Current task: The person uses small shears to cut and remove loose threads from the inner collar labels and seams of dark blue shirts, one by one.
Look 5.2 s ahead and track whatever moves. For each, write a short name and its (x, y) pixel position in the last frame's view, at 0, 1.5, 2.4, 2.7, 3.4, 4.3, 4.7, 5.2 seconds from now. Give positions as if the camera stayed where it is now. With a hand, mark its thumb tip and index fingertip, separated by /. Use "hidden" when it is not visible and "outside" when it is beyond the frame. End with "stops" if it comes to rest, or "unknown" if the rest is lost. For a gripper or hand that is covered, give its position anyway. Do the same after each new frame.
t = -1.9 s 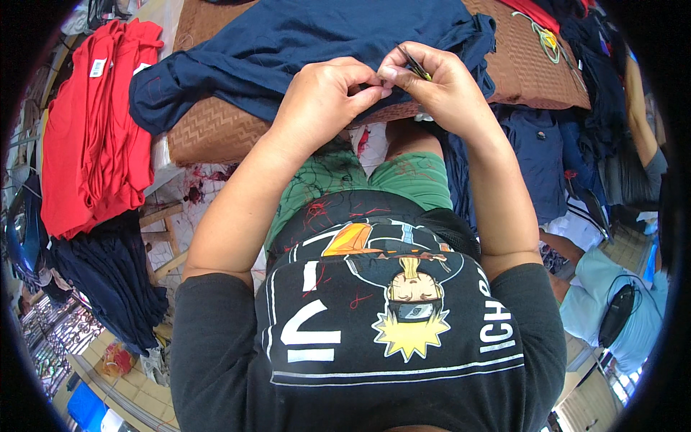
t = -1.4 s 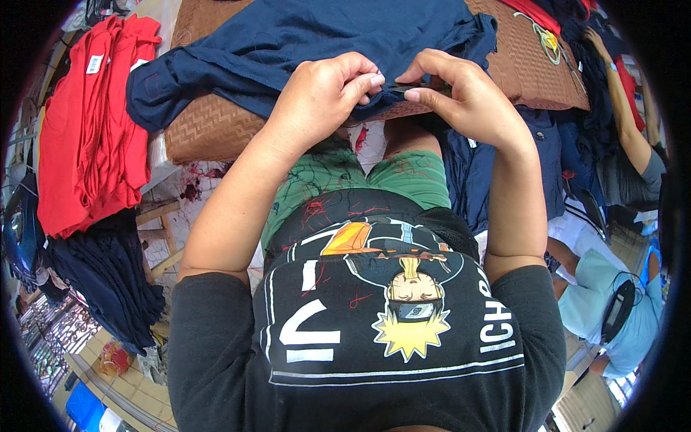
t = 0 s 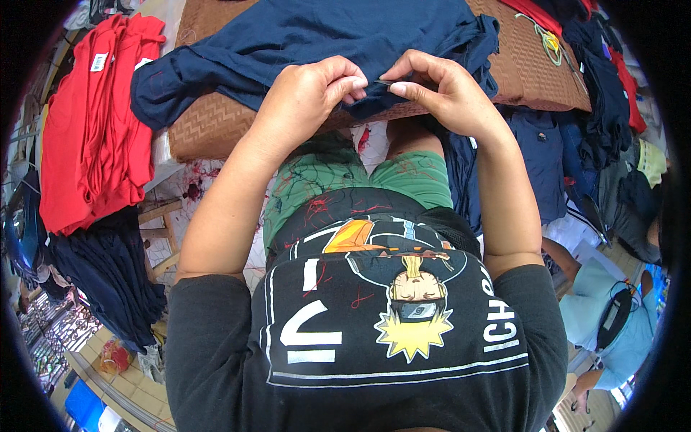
small black and yellow thread shears: (397, 83) (423, 87) (417, 76) (408, 75) (375, 72) (391, 63) (408, 55) (415, 59)
left hand: (353, 81)/(355, 80) (359, 98)/(362, 84) (365, 123)/(350, 95) (352, 85)/(345, 78) (336, 60)/(336, 65) (311, 102)/(305, 91) (182, 119)/(196, 100) (221, 107)/(221, 99)
right hand: (393, 88)/(388, 82) (415, 91)/(412, 80) (411, 80)/(411, 69) (402, 81)/(401, 68) (374, 81)/(374, 66) (385, 72)/(387, 54) (396, 62)/(396, 43) (403, 65)/(403, 47)

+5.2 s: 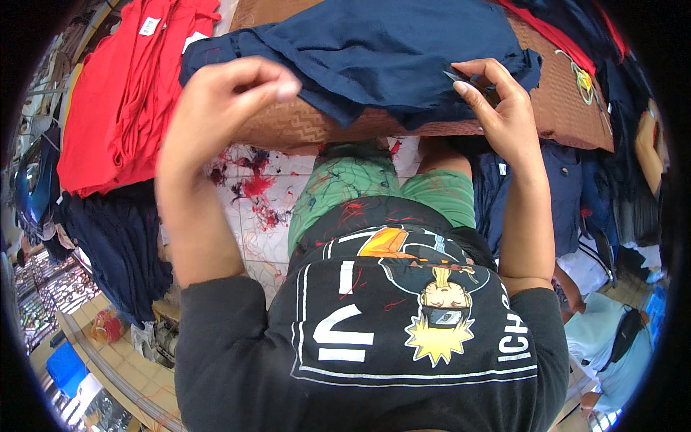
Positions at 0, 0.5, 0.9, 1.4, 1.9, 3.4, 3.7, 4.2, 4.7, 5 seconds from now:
small black and yellow thread shears: (468, 81) (455, 80) (458, 75) (462, 82) (399, 156) (459, 122) (477, 123) (537, 170) (600, 244) (519, 100)
dark blue shirt: (389, 56) (377, 58) (373, 59) (378, 58) (374, 59) (415, 15) stops
left hand: (277, 96)/(276, 89) (320, 78)/(305, 66) (252, 174)/(252, 157) (340, 133)/(329, 109) (339, 126)/(333, 117) (362, 125)/(353, 101) (388, 63)/(397, 50) outside outside (348, 97)/(347, 63)
right hand: (456, 85)/(457, 68) (446, 85)/(447, 66) (449, 82)/(451, 64) (454, 88)/(455, 71) (389, 169)/(385, 144) (427, 116)/(423, 109) (449, 117)/(448, 110) (554, 374)/(524, 387) (572, 252)/(564, 239) (499, 100)/(512, 88)

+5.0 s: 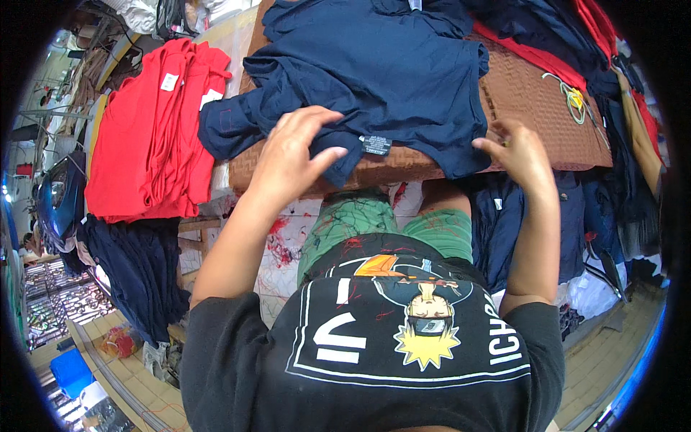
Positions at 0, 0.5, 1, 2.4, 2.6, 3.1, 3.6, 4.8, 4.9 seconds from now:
small black and yellow thread shears: (501, 140) (541, 107) (566, 108) hidden hidden hidden outside (348, 102) (351, 103)
dark blue shirt: (362, 92) (390, 84) (390, 76) (238, 86) (166, 187) (72, 330) (121, 264) (133, 272) (133, 272)
left hand: (340, 156)/(338, 126) (309, 136)/(307, 103) (253, 85)/(257, 76) (27, 163)/(34, 140) (30, 244)/(33, 224) (77, 354)/(79, 348) (121, 308)/(122, 306) (229, 245)/(232, 254) (245, 248)/(247, 257)
right hand: (482, 143)/(495, 129) (519, 102)/(517, 95) (547, 100)/(542, 94) unknown

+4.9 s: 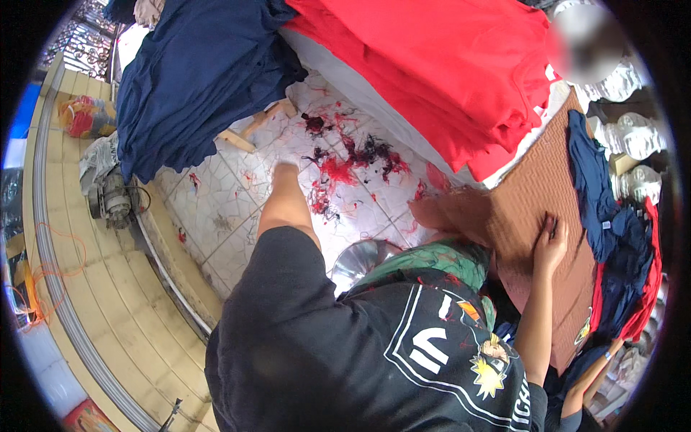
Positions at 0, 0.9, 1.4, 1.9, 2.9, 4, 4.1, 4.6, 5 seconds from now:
small black and yellow thread shears: (553, 229) (556, 267) (551, 263) (604, 260) hidden (570, 304) (569, 314) (558, 324) (576, 321)
dark blue shirt: (592, 192) (592, 192) (611, 195) (622, 216) (621, 256) (560, 241) (558, 242) (565, 255) (573, 262)
left hand: (302, 165)/(293, 173) (557, 194)/(550, 185) (623, 128)/(612, 116) (655, 189)/(646, 181) unknown
right hand: (550, 219)/(552, 218) (554, 267)/(561, 260) (548, 268)/(556, 258) (609, 245)/(609, 239) unknown

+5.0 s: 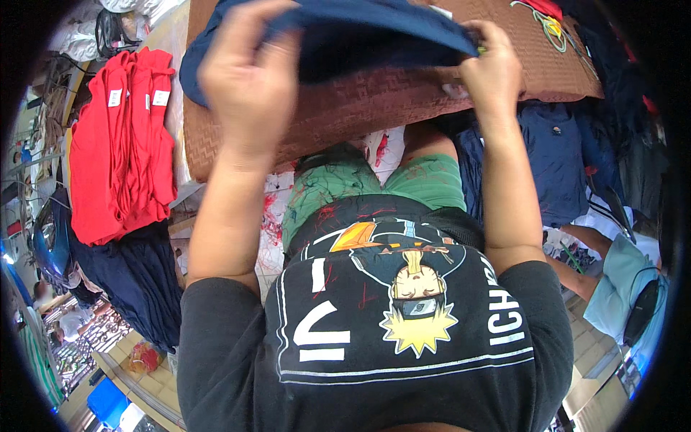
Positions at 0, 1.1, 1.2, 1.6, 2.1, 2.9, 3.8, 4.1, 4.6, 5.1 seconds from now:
small black and yellow thread shears: (480, 48) (414, 82) (415, 81) (420, 83) (394, 77) (617, 51) (526, 67) (508, 73) (487, 83) (429, 93)
dark blue shirt: (345, 38) (304, 36) (299, 36) (304, 53) (292, 36) outside hidden (319, 48) (325, 42) (281, 20)
left hand: (294, 25)/(290, 11) (335, 75)/(358, 50) (345, 72)/(370, 54) (324, 139)/(329, 129) (334, 82)/(344, 56) (163, 90)/(162, 69) unknown
right hand: (473, 51)/(468, 22) (407, 85)/(406, 74) (405, 84)/(405, 74) (407, 87)/(408, 77) (374, 76)/(372, 61) unknown

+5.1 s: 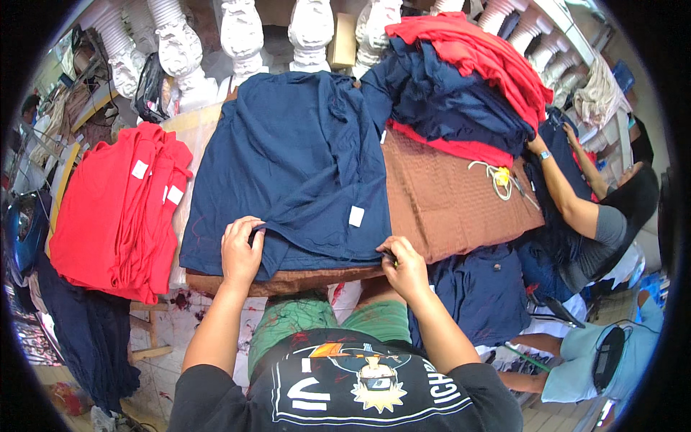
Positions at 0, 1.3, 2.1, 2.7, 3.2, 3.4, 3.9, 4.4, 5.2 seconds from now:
small black and yellow thread shears: (390, 256) (368, 244) (348, 249) (352, 249) (350, 251) (342, 249) (339, 245) (358, 253) (382, 241)
dark blue shirt: (292, 173) (286, 224) (284, 224) (285, 224) (281, 220) (282, 219) (281, 213) (284, 217) (283, 219)
left hand: (260, 232)/(259, 226) (336, 254)/(333, 245) (332, 239)/(329, 234) (331, 258)/(325, 248) (323, 239)/(319, 240) (323, 238)/(318, 238) (313, 237)/(310, 233) (298, 262)/(304, 247) (337, 248)/(337, 234)
right hand: (386, 257)/(383, 249) (362, 249)/(366, 234) (350, 254)/(350, 244) (348, 252)/(349, 243) (346, 255)/(347, 245) (344, 253)/(345, 244) (339, 252)/(339, 240) (350, 256)/(353, 240) (364, 240)/(374, 236)

